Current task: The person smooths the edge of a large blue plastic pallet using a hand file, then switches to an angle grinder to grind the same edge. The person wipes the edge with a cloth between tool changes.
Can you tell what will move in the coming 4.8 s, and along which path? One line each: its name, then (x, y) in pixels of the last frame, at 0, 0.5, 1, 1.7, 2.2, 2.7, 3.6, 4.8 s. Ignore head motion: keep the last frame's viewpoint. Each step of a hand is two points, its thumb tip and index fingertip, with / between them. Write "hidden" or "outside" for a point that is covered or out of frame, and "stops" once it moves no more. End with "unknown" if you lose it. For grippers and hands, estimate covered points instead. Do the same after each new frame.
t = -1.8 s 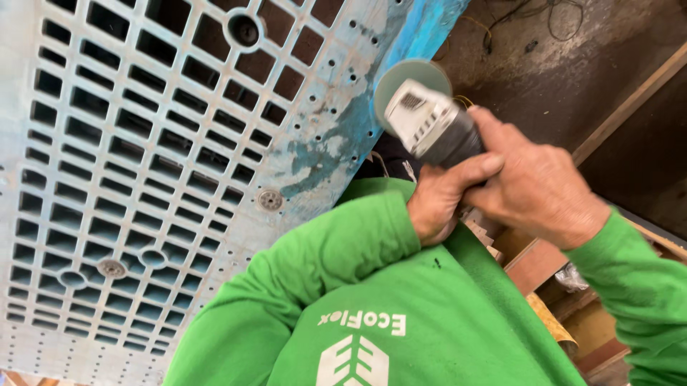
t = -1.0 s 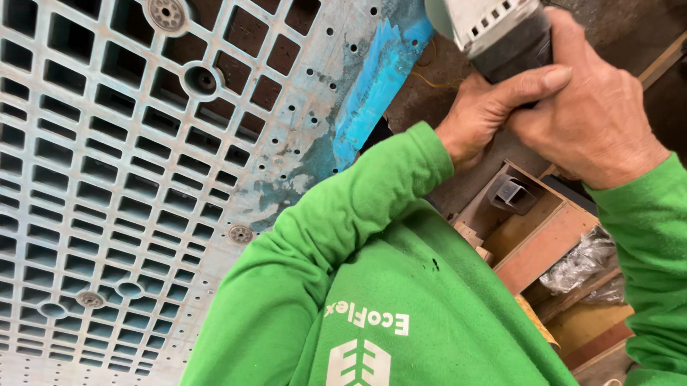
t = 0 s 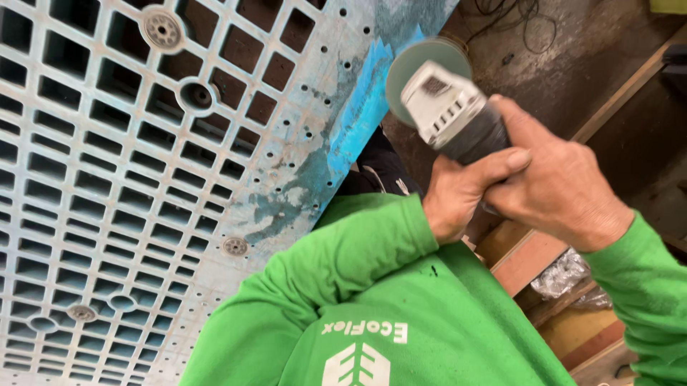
angle grinder with silver head and black-orange body: (476, 134) (475, 116) (482, 119) (468, 92) (427, 166) (467, 78) (439, 153) (401, 176)
left hand: (521, 150)/(517, 128) (520, 128)/(516, 104) (524, 136)/(520, 108) (507, 117)/(512, 100) (465, 182)/(465, 158) (502, 107)/(509, 96) (469, 193)/(474, 175) (421, 199)/(394, 164)
right hand: (491, 170)/(496, 92) (495, 143)/(499, 74) (491, 151)/(501, 78) (483, 140)/(485, 66) (442, 206)/(437, 134) (475, 133)/(485, 63) (442, 205)/(451, 144) (388, 196)/(391, 159)

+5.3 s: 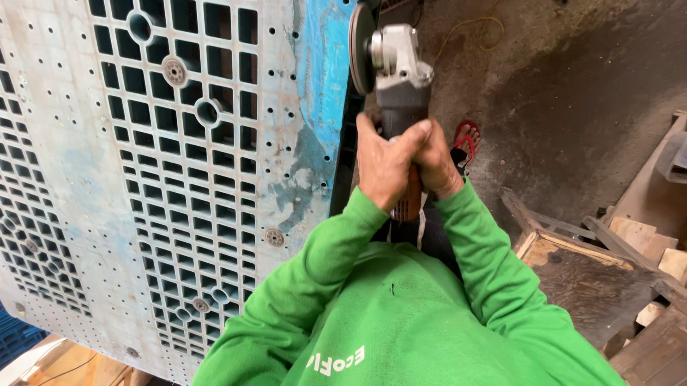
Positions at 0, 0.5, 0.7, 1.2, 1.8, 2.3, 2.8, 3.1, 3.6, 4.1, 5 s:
angle grinder with silver head and black-orange body: (405, 116) (403, 115) (401, 145) (400, 126) (395, 127) (397, 133) (389, 181) (389, 198) (396, 195) (425, 189) (385, 157)
left hand: (423, 129)/(389, 118) (421, 131)/(385, 120) (421, 150)/(384, 140) (432, 170)/(373, 135) (420, 172)/(368, 138) (418, 179)/(371, 144) (412, 224)/(367, 191) (411, 242)/(368, 209) (420, 240)/(376, 212) (405, 228)/(415, 187) (414, 160)/(424, 139)
right hand: (400, 144)/(387, 141) (402, 149)/(391, 152) (402, 166)/(397, 166) (415, 133)/(375, 126) (410, 139)/(376, 139) (413, 144)/(379, 144) (400, 190)/(374, 181) (400, 206)/(377, 206) (406, 212)/(383, 205) (400, 217)/(413, 170) (408, 175)/(383, 116)

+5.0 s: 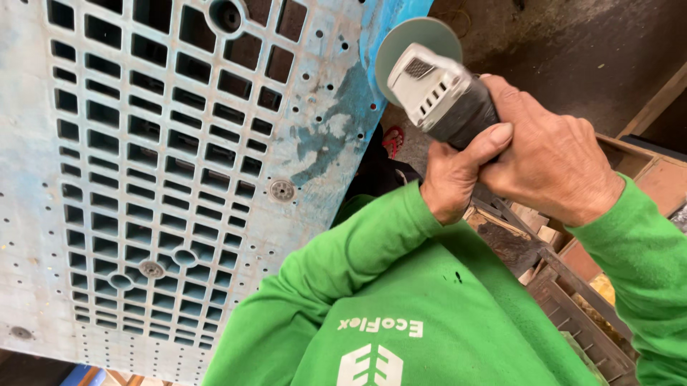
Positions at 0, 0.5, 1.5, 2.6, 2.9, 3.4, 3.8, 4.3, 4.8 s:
angle grinder with silver head and black-orange body: (467, 116) (459, 84) (423, 135) (463, 48) (471, 52) (509, 5) (488, 102) (462, 128) (450, 132)
left hand: (506, 122)/(506, 103) (499, 106)/(497, 87) (465, 144)/(457, 103) (507, 60)/(509, 41) (518, 46)/(515, 25) (552, 16)/outside (526, 126)/(522, 106) (502, 133)/(494, 105) (481, 148)/(460, 117)
right hand: (494, 137)/(490, 69) (488, 115)/(487, 34) (453, 162)/(447, 79) (498, 92)/outside (507, 81)/outside (543, 41)/outside (498, 138)/(509, 55) (482, 152)/(494, 78) (435, 169)/(447, 118)

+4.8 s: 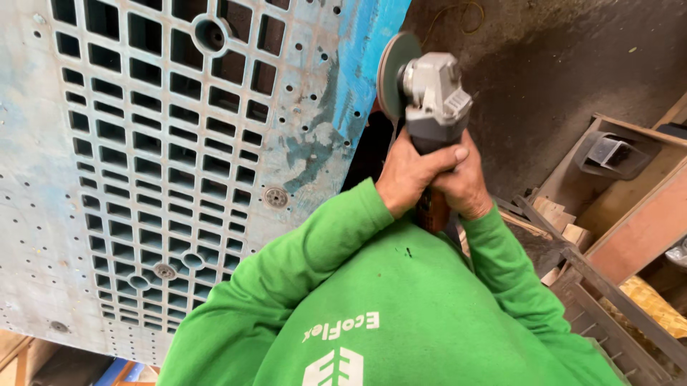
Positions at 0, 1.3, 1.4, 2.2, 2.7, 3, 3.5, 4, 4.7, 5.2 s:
angle grinder with silver head and black-orange body: (436, 134) (416, 160) (419, 166) (421, 158) (433, 127) (455, 86) (448, 89) (451, 90) (483, 77) (524, 6)
left hand: (463, 151)/(446, 118) (441, 163)/(422, 146) (443, 163)/(420, 143) (435, 156)/(409, 149) (453, 124)/(420, 112) (478, 82)/(436, 80) (467, 88)/(431, 85) (466, 85)/(434, 80) (510, 86)/(510, 72) (549, 14)/outside
right hand: (423, 171)/(435, 119) (422, 186)/(407, 181) (425, 187)/(408, 177) (429, 175)/(404, 175) (446, 141)/(410, 137) (474, 100)/(429, 81) (469, 100)/(419, 88) (471, 97)/(427, 91) (475, 122)/(493, 47) (520, 66)/outside

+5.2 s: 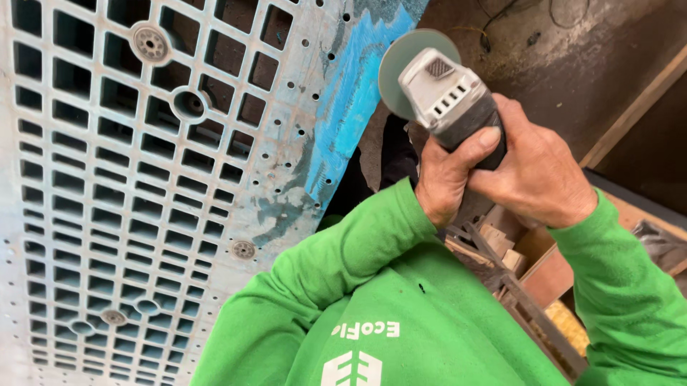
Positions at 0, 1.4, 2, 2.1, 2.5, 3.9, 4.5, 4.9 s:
angle grinder with silver head and black-orange body: (470, 127) (464, 114) (463, 118) (461, 101) (466, 132) (441, 121) (417, 156) (443, 123)
left hand: (488, 139)/(489, 120) (486, 124)/(481, 97) (484, 125)/(485, 101) (486, 125)/(488, 104) (487, 131)/(486, 102) (460, 131)/(470, 107) (437, 166)/(448, 134) (460, 133)/(473, 112)
right hand: (466, 171)/(482, 96) (477, 163)/(469, 85) (477, 167)/(475, 87) (480, 166)/(476, 84) (486, 170)/(477, 90) (462, 174)/(464, 88) (439, 205)/(434, 124) (457, 180)/(464, 102)

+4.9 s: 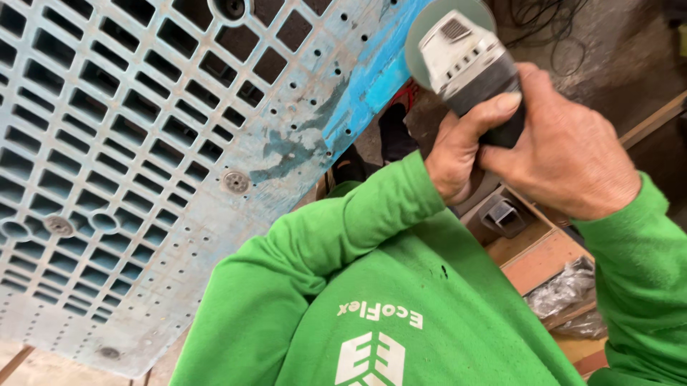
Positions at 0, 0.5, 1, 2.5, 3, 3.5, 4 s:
angle grinder with silver head and black-orange body: (487, 93) (423, 193) (445, 139) outside outside outside outside
left hand: (503, 105)/(513, 93) (436, 202)/(443, 175) (465, 156)/(458, 129) (562, 57)/outside outside outside outside
right hand: (485, 150)/(515, 76) (417, 228)/(442, 165) (422, 165)/(451, 134) outside outside outside outside

